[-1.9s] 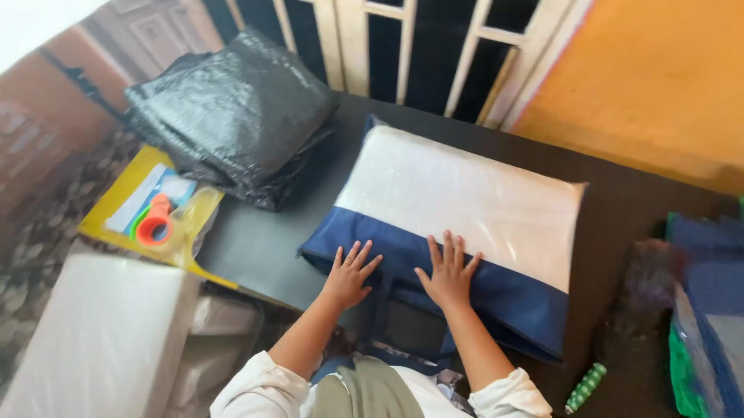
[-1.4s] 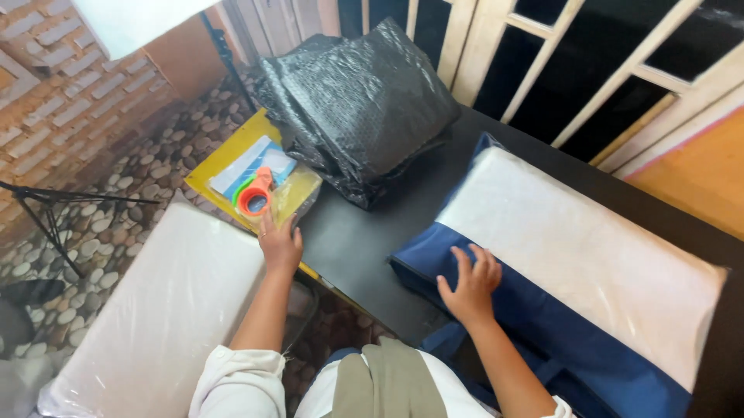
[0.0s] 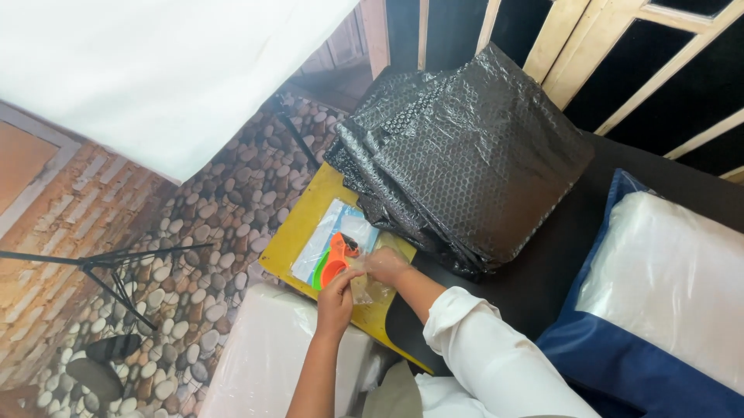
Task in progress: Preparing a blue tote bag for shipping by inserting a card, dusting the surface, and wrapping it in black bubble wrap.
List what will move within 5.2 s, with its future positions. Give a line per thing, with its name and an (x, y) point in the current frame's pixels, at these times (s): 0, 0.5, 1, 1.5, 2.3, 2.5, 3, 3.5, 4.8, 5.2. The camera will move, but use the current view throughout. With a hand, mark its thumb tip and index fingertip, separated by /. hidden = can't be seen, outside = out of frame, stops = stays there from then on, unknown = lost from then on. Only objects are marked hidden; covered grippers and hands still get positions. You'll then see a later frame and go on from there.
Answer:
blue tote bag with pillow: (657, 308) (657, 308) (657, 308) (657, 308) (657, 308) (657, 308) (657, 308) outside outside outside
blue product card: hidden hidden hidden (396, 288) (628, 357) (716, 411) outside outside outside outside
orange tape dispenser: (335, 266) (340, 264) (358, 285) (358, 286) (368, 263) (386, 278) (403, 282) stops
clear plastic bag of cards: (346, 246) (349, 252) (380, 273) (398, 282) (423, 293) stops
left hand: (347, 281)/(363, 273) (345, 281)/(360, 270) (329, 283)/(330, 266) (357, 287)/(356, 281) (388, 292)/(396, 275) (417, 274)/(419, 265) outside outside outside outside
right hand: (370, 268)/(369, 263) (370, 274)/(368, 269) (390, 291)/(382, 293) (426, 310)/(423, 315) (675, 402)/(691, 394) outside outside outside outside outside

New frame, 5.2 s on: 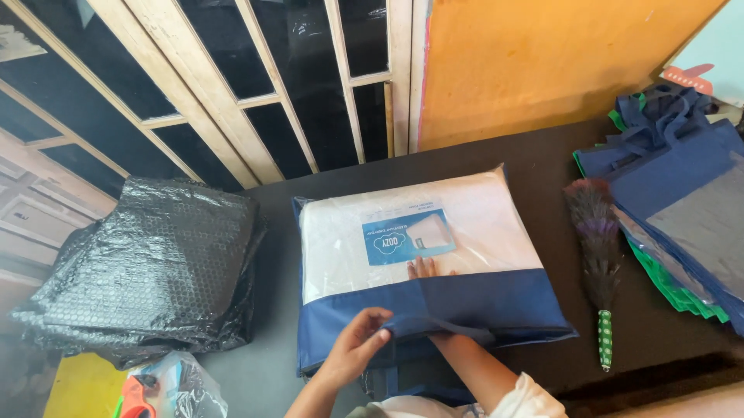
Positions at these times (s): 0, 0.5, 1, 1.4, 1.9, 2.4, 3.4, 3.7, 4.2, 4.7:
blue tote bag with pillow: (421, 265) (418, 269) (412, 271) (408, 271) (417, 272) (418, 273) (412, 282) stops
blue product card: (408, 233) (401, 249) stops
feather duster: (598, 261) (598, 261) (598, 261) (598, 261) (598, 261) (598, 261) (592, 224) (366, 277) (388, 201) (353, 236)
left hand: (387, 330)/(390, 316) (297, 356)/(297, 352) (299, 369)/(301, 366) (307, 368)/(301, 365) (288, 359)/(288, 352) (292, 363)/(289, 359) (333, 324)/(303, 310) (367, 328)/(336, 296) (339, 355)/(314, 318) (335, 357)/(312, 316)
right hand: (405, 287)/(408, 263) (358, 375)/(351, 372) (293, 380)/(301, 370) (314, 378)/(322, 388) (391, 359)/(390, 351) (494, 348)/(492, 348) (614, 290)/(609, 284) (474, 298)/(462, 281) (431, 253)/(428, 237) (424, 266)/(422, 256)

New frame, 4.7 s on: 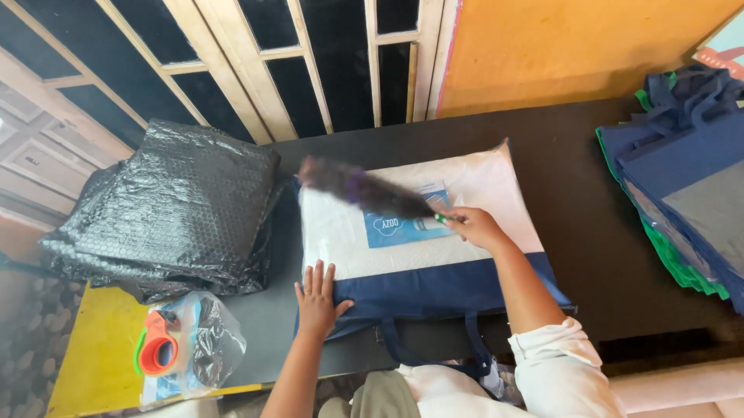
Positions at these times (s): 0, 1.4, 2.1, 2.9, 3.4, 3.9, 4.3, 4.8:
feather duster: (374, 193) (459, 171) (484, 170) (471, 164) (554, 179) (492, 251) (550, 173) (532, 190)
left hand: (352, 305)/(332, 265) (401, 278)/(359, 249) stops
right hand: (446, 222)/(444, 213) (524, 216)/(524, 205) (533, 220)/(535, 208) (560, 232)/(557, 219) (617, 245)/(618, 235) (603, 277)/(588, 269) (621, 245)/(615, 232) (613, 251)/(606, 239)

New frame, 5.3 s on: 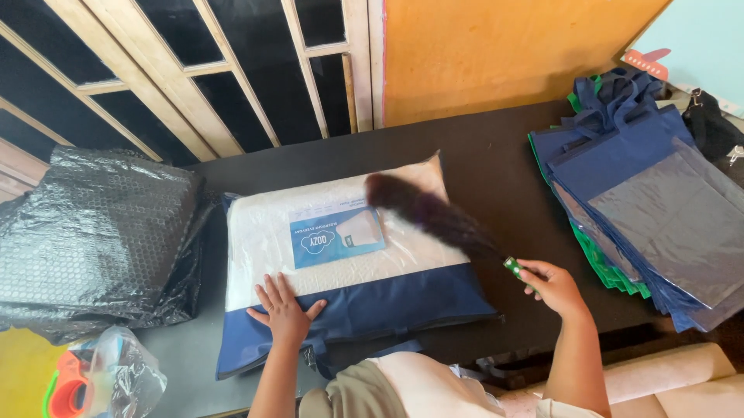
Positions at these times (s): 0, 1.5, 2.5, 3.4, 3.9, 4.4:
blue tote bag with pillow: (349, 262) (335, 255) (342, 245) stops
feather duster: (444, 221) (519, 204) (512, 214) (303, 185) (297, 198) (291, 238)
left hand: (325, 301)/(277, 274) (203, 285)/(159, 264) (297, 322)/(257, 293) (300, 322)/(267, 293) stops
right hand: (522, 274)/(517, 262) (464, 250)/(493, 208) (520, 286)/(530, 285) (369, 242)/(365, 226) (364, 240)/(361, 227) (373, 253)/(365, 243)

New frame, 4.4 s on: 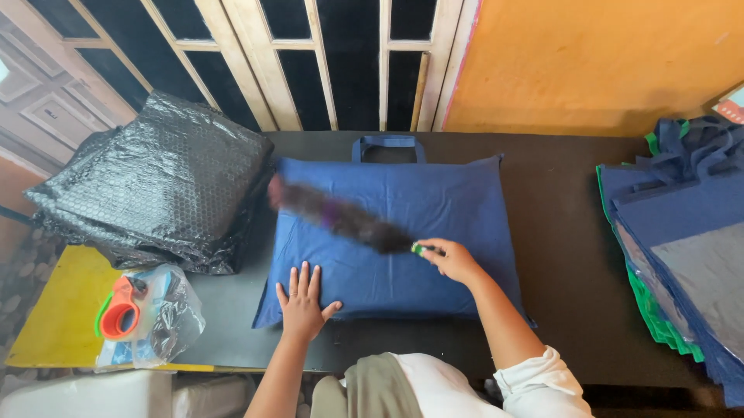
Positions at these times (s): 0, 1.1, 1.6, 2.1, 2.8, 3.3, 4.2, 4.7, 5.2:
blue tote bag with pillow: (393, 238) (393, 238) (393, 238) (393, 238) (393, 238) (393, 238) (393, 238) (387, 240) (400, 252)
feather duster: (351, 221) (399, 245) (399, 263) (439, 300) (450, 286) (463, 222) (582, 277) (583, 270) (583, 270)
left hand: (339, 304)/(319, 269) (399, 295)/(371, 263) (394, 296)/(364, 274) (372, 289)/(364, 263) (396, 296)/(364, 275) (394, 300)/(367, 263) (308, 258)/(281, 242) (295, 231)/(280, 240) (300, 242)/(285, 249)
right hand: (426, 253)/(420, 242) (484, 270)/(476, 263) (487, 268)/(473, 261) (546, 299)/(526, 293) (551, 319)/(533, 308) (542, 308)/(530, 291) (579, 335)/(590, 330) (489, 226)/(507, 228) (503, 245)/(525, 247)

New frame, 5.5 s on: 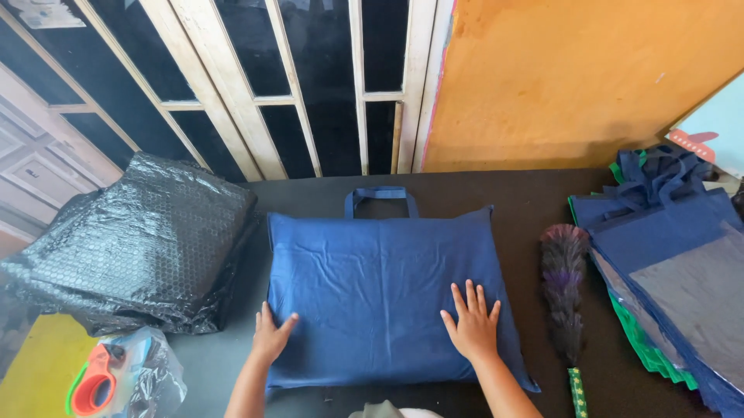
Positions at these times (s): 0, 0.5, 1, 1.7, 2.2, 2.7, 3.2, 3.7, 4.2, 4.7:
blue tote bag with pillow: (386, 297) (386, 297) (386, 297) (386, 297) (386, 297) (386, 297) (386, 297) (386, 297) (407, 273) (409, 275)
clear plastic bag of cards: (139, 374) (139, 374) (139, 374) (139, 374) (129, 383) (115, 382) (99, 383) (119, 374) stops
right hand: (445, 310)/(459, 283) (445, 312)/(455, 286) (446, 311)/(455, 285) (361, 341)/(365, 305) (360, 339)/(364, 305) (359, 339)/(364, 306) (360, 339)/(364, 306) (463, 320)/(480, 301) (528, 301)/(537, 310) (574, 359)/(590, 353)

